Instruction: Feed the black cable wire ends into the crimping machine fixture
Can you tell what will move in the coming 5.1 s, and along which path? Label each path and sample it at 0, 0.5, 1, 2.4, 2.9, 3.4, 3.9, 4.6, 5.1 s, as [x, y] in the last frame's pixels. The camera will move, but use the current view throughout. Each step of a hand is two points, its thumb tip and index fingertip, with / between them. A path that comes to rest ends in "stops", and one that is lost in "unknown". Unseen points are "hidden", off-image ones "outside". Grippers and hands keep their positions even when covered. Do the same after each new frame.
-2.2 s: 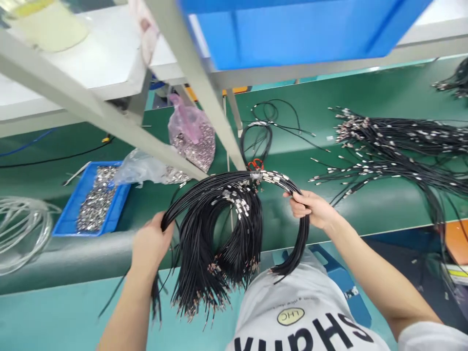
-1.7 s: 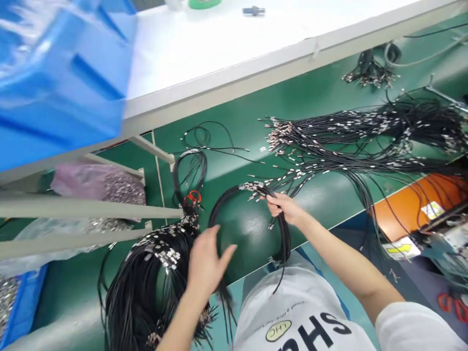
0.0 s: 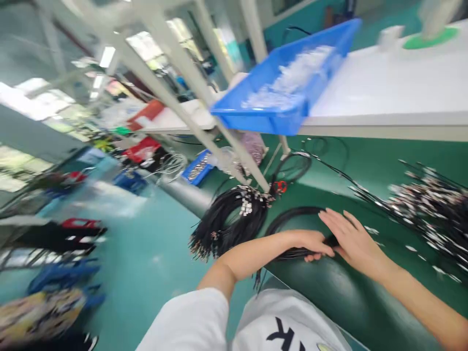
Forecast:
small tied bundle of black cables: [311, 213] [229, 244] [260, 212] [299, 226] [302, 233] [301, 233] [300, 234] [301, 233] [306, 234]
left hand: [339, 260]/[324, 255] [267, 246]/[263, 249] [277, 229]/[285, 222] [277, 213]/[277, 216] [283, 214]/[281, 219] [280, 217]/[281, 222] [278, 214]/[277, 220] [293, 230]/[287, 231] [289, 228]/[291, 231]

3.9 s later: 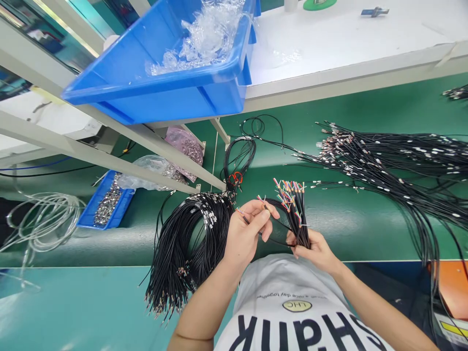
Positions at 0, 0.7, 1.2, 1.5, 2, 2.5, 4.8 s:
small tied bundle of black cables: [294, 216] [292, 215] [296, 214] [295, 214] [315, 199] [314, 196] hidden
left hand: [270, 210]/[271, 217] [291, 218]/[284, 222] [287, 219]/[288, 221] [286, 218]/[288, 221] [276, 213]/[273, 198] [275, 204]/[275, 199] unknown
right hand: [293, 250]/[289, 244] [291, 251]/[287, 242] [294, 248]/[290, 240] [293, 248]/[288, 239] [374, 255]/[358, 252] [354, 240]/[359, 235] unknown

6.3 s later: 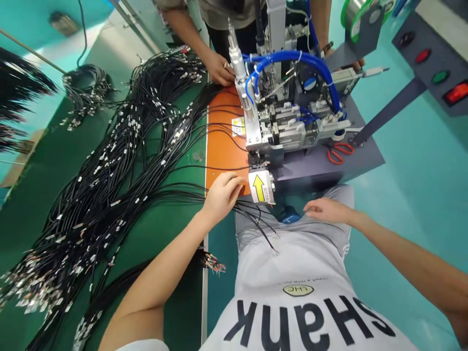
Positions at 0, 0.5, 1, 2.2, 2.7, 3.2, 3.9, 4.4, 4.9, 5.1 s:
single black cable: [186, 185] [191, 156] [180, 151] hidden hidden hidden hidden hidden hidden hidden
single black cable: hidden hidden hidden [166, 174] [184, 157] [190, 151] [194, 151] [199, 151] stops
left hand: [240, 188]/[246, 181] [236, 178]/[244, 161] [220, 154]/[225, 144] [227, 188]/[229, 190] [247, 174]/[249, 174] [249, 166]/[251, 164] [251, 167]/[254, 163] [246, 160]/[253, 155] stops
right hand: [307, 215]/[305, 214] [295, 213]/[294, 214] [292, 211]/[290, 211] [279, 174]/[279, 176] [279, 172]/[278, 175] [263, 160]/[261, 162] [266, 160]/[265, 162] [263, 155]/[266, 159] stops

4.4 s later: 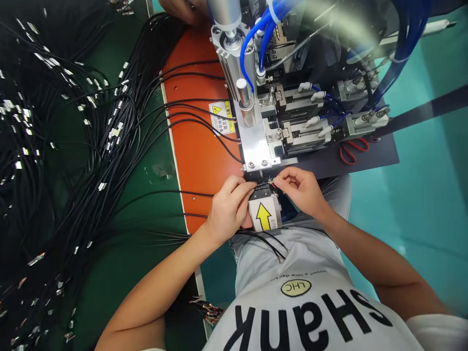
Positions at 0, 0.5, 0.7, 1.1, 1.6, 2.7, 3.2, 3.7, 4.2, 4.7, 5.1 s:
single black cable: [165, 192] [169, 190] [170, 189] [173, 189] [173, 189] [178, 187] [175, 186] [171, 187] [171, 188] [172, 187] [175, 188]
right hand: [273, 181]/[277, 185] [273, 180]/[277, 184] [273, 180]/[277, 184] [273, 180]/[277, 184] [273, 180]/[277, 184] [276, 181]/[277, 183] [276, 178]/[277, 177] [275, 179]/[276, 181] [271, 178]/[269, 177] [277, 177]/[276, 179] [273, 178]/[276, 181]

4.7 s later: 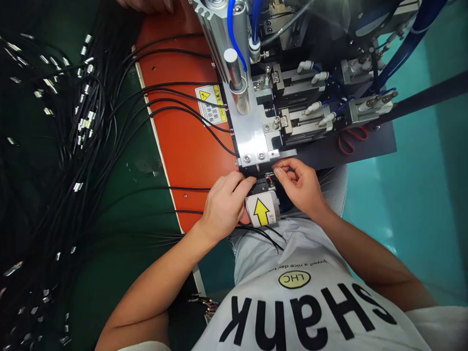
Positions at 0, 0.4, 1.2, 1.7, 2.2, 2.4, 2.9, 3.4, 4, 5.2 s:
single black cable: [157, 187] [160, 187] [159, 188] [160, 185] [148, 191] [143, 198] [114, 203] [95, 178] hidden hidden
single black cable: hidden hidden hidden hidden hidden hidden hidden hidden [128, 258] [119, 195]
left hand: [244, 189]/[256, 181] [247, 189]/[258, 180] [249, 191]/[258, 179] [245, 190]/[258, 180] [240, 194]/[249, 182] [229, 210]/[240, 191] [210, 192]/[219, 170] [126, 157]/[132, 151] [270, 270]/[272, 265] [261, 212]/[267, 208]
right hand: [275, 170]/[274, 172] [271, 172]/[274, 175] [277, 178]/[274, 180] [270, 170]/[274, 176] [270, 174]/[273, 180] [272, 176]/[274, 180] [296, 183]/[289, 187] [310, 194]/[305, 194] [303, 200]/[298, 204] [280, 207]/[276, 199]

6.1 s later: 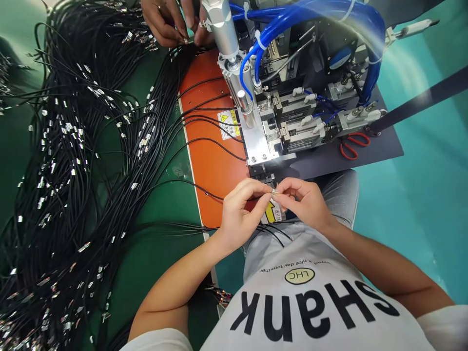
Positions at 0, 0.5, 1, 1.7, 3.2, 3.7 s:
single black cable: [174, 180] [177, 181] [179, 182] [181, 181] [184, 183] [184, 185]
left hand: [270, 199]/[273, 195] [275, 198]/[276, 191] [271, 205]/[281, 201] [274, 204]/[276, 194] [270, 195]/[268, 198] [275, 199]/[275, 197]

